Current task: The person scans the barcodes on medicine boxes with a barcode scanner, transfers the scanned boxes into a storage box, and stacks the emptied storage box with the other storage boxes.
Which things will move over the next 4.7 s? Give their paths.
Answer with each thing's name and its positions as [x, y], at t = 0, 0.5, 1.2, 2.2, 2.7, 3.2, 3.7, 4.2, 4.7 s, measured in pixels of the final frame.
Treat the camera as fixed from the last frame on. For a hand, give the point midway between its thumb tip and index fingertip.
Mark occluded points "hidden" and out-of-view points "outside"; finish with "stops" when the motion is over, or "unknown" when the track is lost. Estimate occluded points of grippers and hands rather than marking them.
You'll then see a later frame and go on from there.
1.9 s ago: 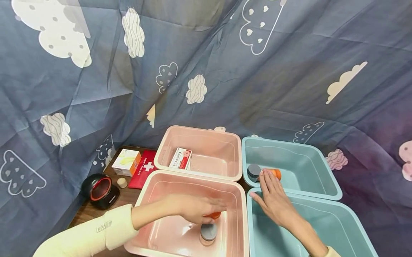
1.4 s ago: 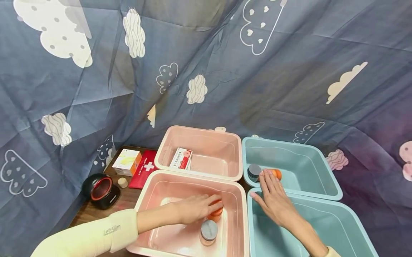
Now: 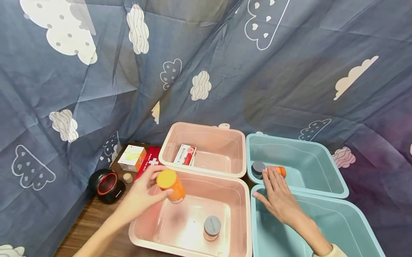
orange medicine bottle: [171, 185] [116, 179] [114, 184] [114, 183] [127, 156] [222, 135] [265, 137] [271, 143] [269, 143]
left hand: [178, 181] [120, 175] [119, 176] [120, 177] [138, 147] [233, 130] [278, 131] [283, 142] [280, 142]

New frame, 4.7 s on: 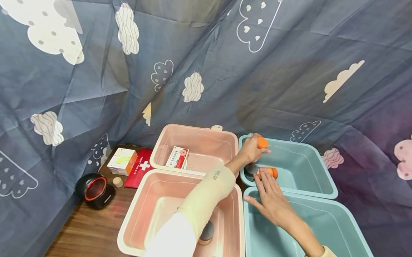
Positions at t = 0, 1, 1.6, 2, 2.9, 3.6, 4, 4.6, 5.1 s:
orange medicine bottle: [261, 145] [253, 159] stops
white medicine bottle with gray cap: [206, 233] [206, 233] [206, 233] [206, 233] [206, 233] [163, 197] [104, 188] [105, 190] [103, 192]
left hand: [272, 144] [271, 148] [242, 154] [218, 211] [216, 230] [172, 191] [114, 181] [110, 186] [108, 188]

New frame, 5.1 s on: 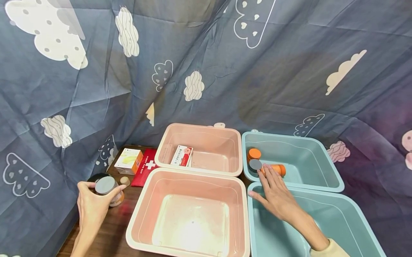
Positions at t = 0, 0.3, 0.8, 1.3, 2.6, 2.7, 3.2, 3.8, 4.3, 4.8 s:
white medicine bottle with gray cap: [110, 191] [113, 186] [149, 147] [219, 133] [277, 150] [276, 156] hidden hidden hidden hidden
left hand: [115, 186] [118, 178] [157, 141] [228, 127] [291, 144] [290, 143] [282, 140] [231, 121] [163, 161] [158, 183]

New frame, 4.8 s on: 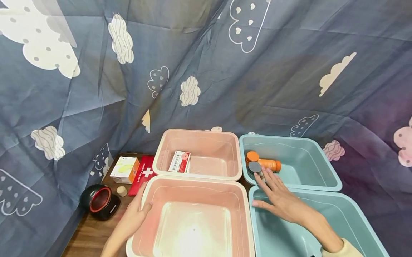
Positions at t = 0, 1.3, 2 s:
large pink storage box: [191, 224] [178, 235] [194, 226]
left hand: [157, 191] [135, 211] [117, 197]
right hand: [260, 188] [238, 230] [292, 218]

